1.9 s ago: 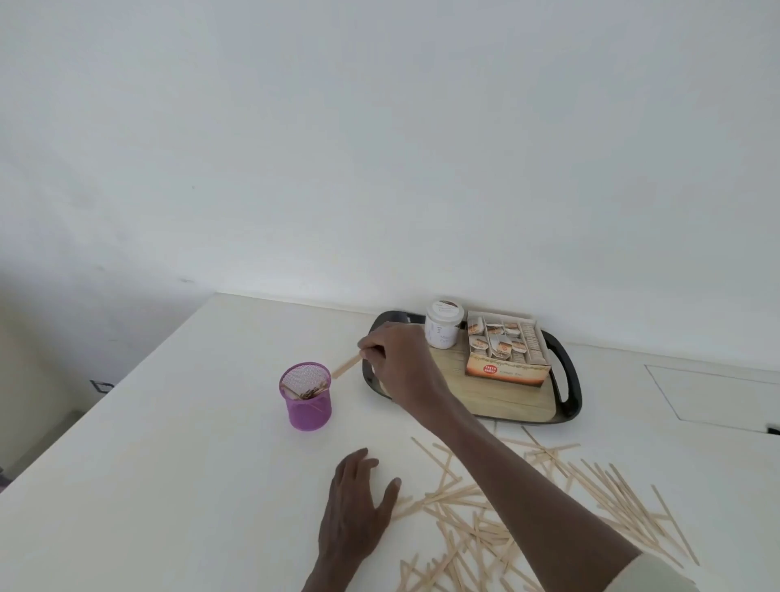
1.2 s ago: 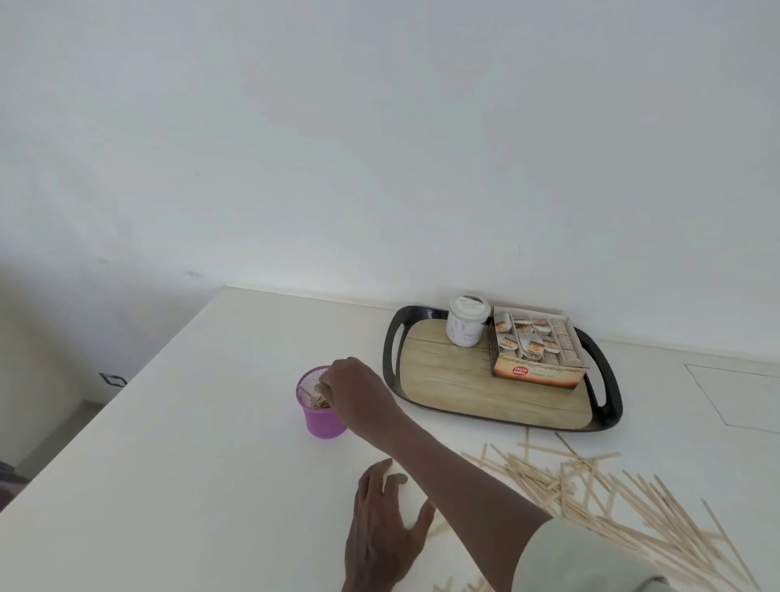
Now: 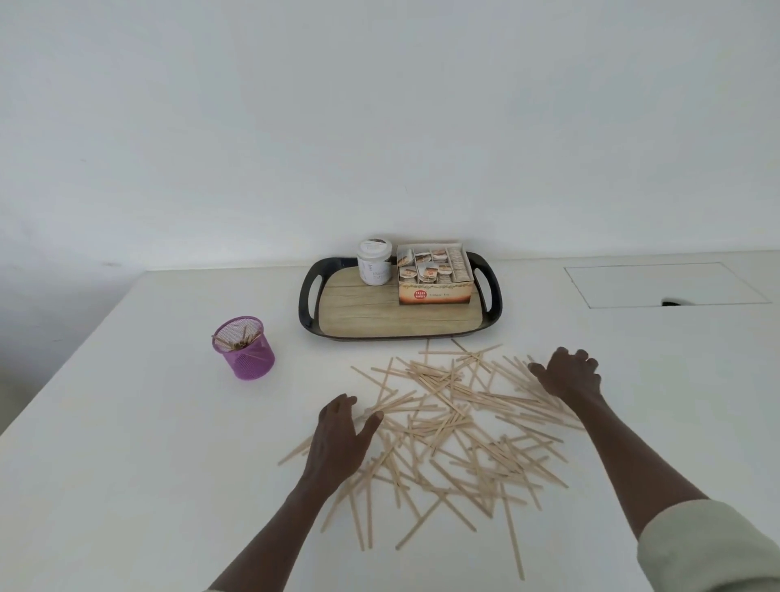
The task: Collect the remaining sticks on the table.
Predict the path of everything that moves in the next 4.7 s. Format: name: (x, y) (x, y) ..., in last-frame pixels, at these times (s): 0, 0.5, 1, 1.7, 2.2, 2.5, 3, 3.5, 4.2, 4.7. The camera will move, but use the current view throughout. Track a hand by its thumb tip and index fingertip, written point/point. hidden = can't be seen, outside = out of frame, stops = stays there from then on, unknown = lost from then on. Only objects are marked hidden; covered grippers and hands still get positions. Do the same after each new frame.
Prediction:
bunch of wooden sticks: hidden (451, 411) (423, 409) (411, 390) (454, 368) (444, 367) (443, 367) (461, 341) (465, 354) (429, 349)
left hand: (377, 412)/(353, 397) (431, 441)/(393, 400) (409, 416)/(416, 413) (402, 401)/(407, 396) (449, 342)/(482, 368) (439, 352)/(463, 361) (441, 319)/(445, 350) (474, 319)/(481, 358) (502, 346)/(492, 374) (455, 352)/(458, 369)
right hand: (532, 366)/(562, 364) (509, 403)/(523, 391) (507, 409)/(519, 409) (515, 392)/(515, 387) (468, 380)/(462, 388) (462, 369)/(450, 360) (481, 362)/(455, 382) (489, 345)/(448, 345) (497, 327)/(457, 349) (457, 316)/(427, 334)

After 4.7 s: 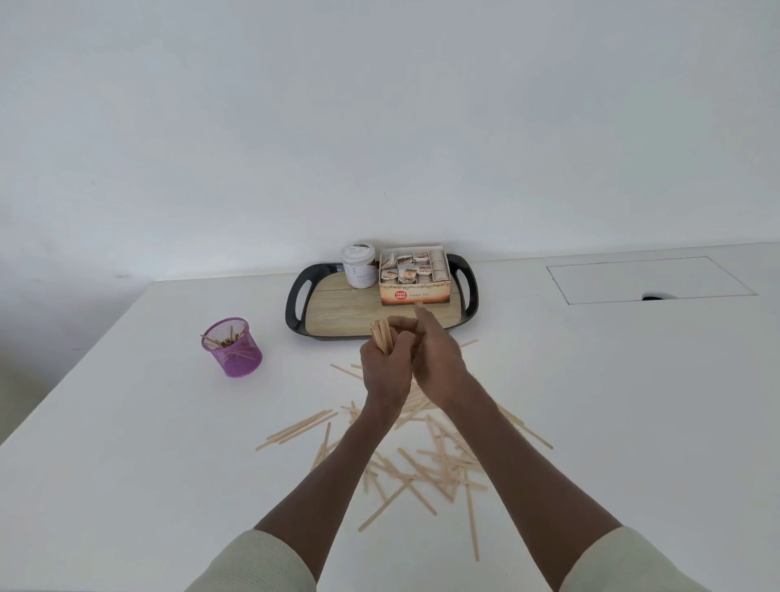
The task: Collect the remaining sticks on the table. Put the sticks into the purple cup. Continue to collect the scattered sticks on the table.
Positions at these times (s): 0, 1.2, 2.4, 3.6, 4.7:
bunch of wooden sticks: (384, 338) (276, 366) (212, 331) (230, 333) (230, 333)
bunch of wooden sticks: hidden hidden hidden (445, 382) (406, 387)
left hand: (409, 340)/(411, 356) (304, 373)/(290, 377) (296, 399)/(288, 392) (338, 453)/(322, 432) (334, 421)/(335, 428)
right hand: (412, 307)/(386, 326) (284, 343)/(277, 346) (244, 309)/(241, 320) (451, 396)/(480, 396) (402, 406)/(412, 375)

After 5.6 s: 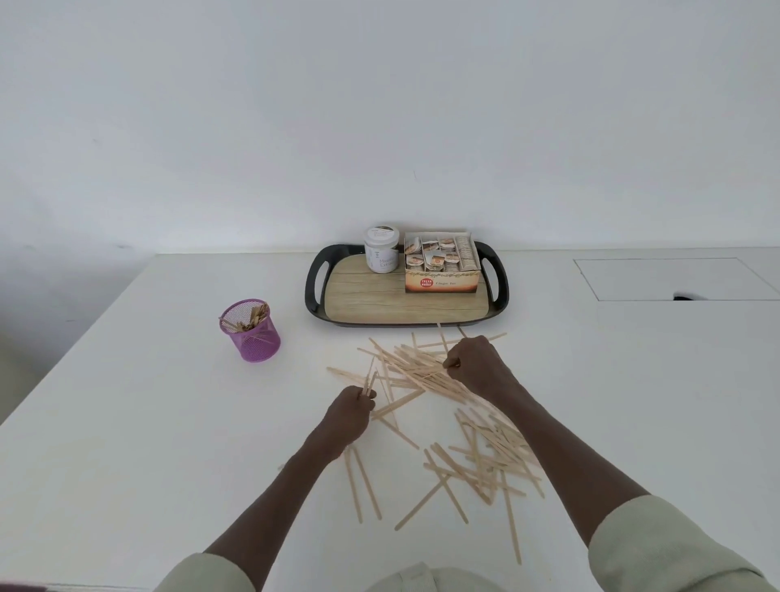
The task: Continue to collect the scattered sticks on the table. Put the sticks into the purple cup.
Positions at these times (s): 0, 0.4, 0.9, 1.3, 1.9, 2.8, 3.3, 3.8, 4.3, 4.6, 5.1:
bunch of wooden sticks: (447, 354) (437, 353) (414, 368) (397, 353) (394, 341) (398, 323) (371, 338) (361, 357) (351, 361) (336, 337) (255, 297)
left hand: (363, 400)/(377, 402) (385, 354)/(408, 384) (411, 326)/(439, 348) (394, 334)/(411, 347) (391, 289)/(396, 329) (429, 312)/(414, 343) (389, 336)/(382, 362) (370, 364)/(375, 374) (359, 367)/(344, 380) (334, 390)/(309, 375) (334, 392)/(311, 375)
right hand: (457, 368)/(447, 368) (441, 361)/(434, 361) (427, 362)/(422, 375) (417, 359)/(411, 373) (434, 337)/(398, 351) (415, 309)/(393, 328) (358, 321)/(362, 314) (358, 354)/(352, 355) (354, 336)/(348, 341) (348, 313)/(341, 320) (269, 273)/(267, 279)

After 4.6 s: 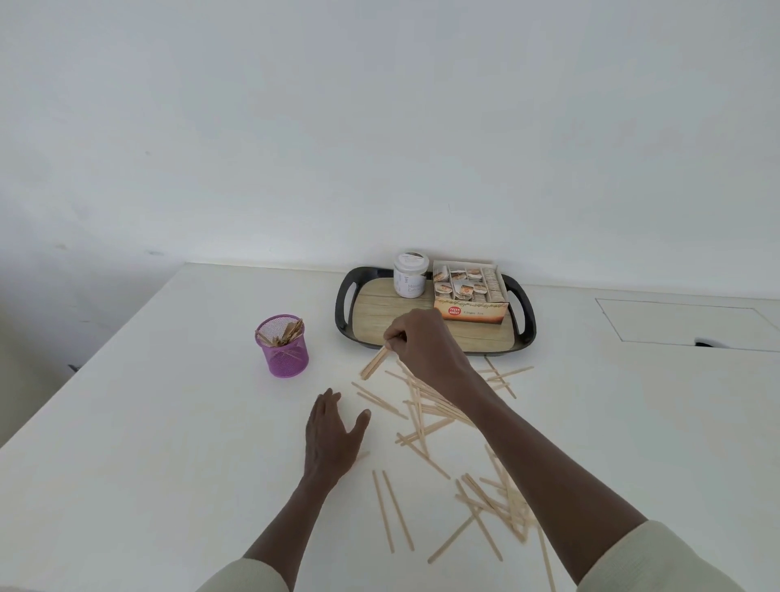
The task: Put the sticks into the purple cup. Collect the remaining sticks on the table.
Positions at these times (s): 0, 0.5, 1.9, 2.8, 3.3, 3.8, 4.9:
bunch of wooden sticks: (378, 359) (300, 313) (290, 332) hidden hidden hidden hidden
bunch of wooden sticks: hidden hidden hidden (459, 397) (440, 406) (442, 412) (462, 409)
left hand: (365, 412)/(338, 395) (366, 414)/(340, 394) (355, 416)/(339, 399) (373, 416)/(384, 395) (386, 415)/(385, 416) (401, 429)/(397, 411) (384, 432)/(397, 427)
right hand: (395, 337)/(388, 343) (320, 292)/(316, 298) (403, 347)/(400, 357) (463, 387)/(470, 366) (443, 413)/(454, 396) (450, 418)/(453, 407) (478, 415)/(470, 412)

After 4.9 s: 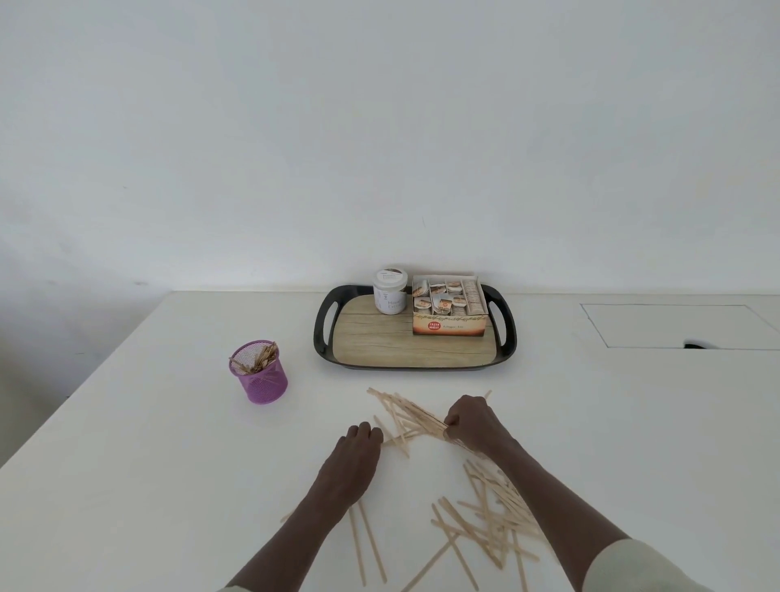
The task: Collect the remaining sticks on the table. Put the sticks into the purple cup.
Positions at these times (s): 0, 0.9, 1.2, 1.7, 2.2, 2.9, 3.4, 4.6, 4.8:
bunch of wooden sticks: (439, 428) (426, 420) (427, 421) (426, 423) (430, 405) (442, 398) (437, 400) (403, 409) (380, 419)
left hand: (359, 457)/(373, 451) (398, 402)/(431, 428) (419, 405)/(450, 409) (410, 400)/(424, 407) (435, 371)/(444, 404) (472, 382)/(469, 419) (470, 381)/(462, 416) (407, 415)/(404, 439) (387, 429)/(395, 441)
right hand: (456, 434)/(448, 431) (432, 425)/(430, 425) (447, 423)/(449, 433) (455, 401)/(462, 428) (467, 404)/(432, 417) (463, 390)/(433, 396) (468, 388)/(427, 392) (384, 420)/(382, 400) (380, 422)/(370, 422)

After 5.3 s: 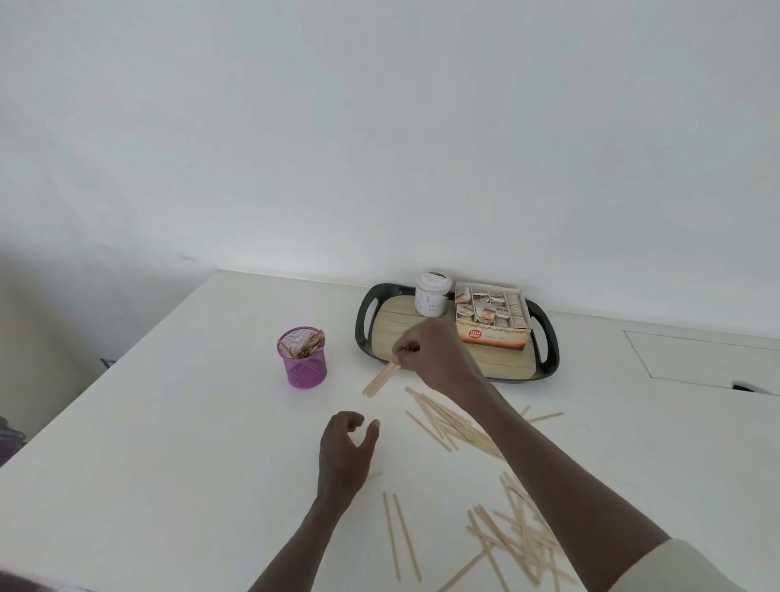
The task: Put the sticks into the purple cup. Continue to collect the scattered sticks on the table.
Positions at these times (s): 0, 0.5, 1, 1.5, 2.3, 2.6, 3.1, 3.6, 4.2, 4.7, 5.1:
bunch of wooden sticks: (383, 377) (306, 315) (299, 343) (307, 341) hidden hidden hidden hidden hidden hidden hidden
bunch of wooden sticks: hidden hidden hidden hidden (498, 438) (486, 440) (484, 433) (494, 434) (506, 438) (500, 428) (466, 436)
few wooden sticks: hidden hidden hidden hidden (361, 477) (387, 518) (402, 494) (409, 480) (412, 474) (442, 478) (471, 463)
left hand: (374, 425)/(365, 426) (355, 427)/(344, 426) (359, 426)/(347, 428) (351, 430)/(349, 433) (354, 481)/(357, 481) (384, 478)/(372, 487) (398, 501)/(403, 502) (397, 484)/(401, 479) (384, 483)/(401, 481) (441, 459)/(456, 457) (458, 408)/(484, 424)
right hand: (401, 353)/(396, 354) (319, 303)/(316, 308) (300, 336)/(309, 341) (383, 351)/(385, 360) (539, 418)/(533, 428) (496, 427)/(519, 442) (501, 443)/(512, 450) (513, 445)/(523, 445) (533, 456)/(543, 447) (503, 439)/(509, 447) (474, 438)/(487, 453)

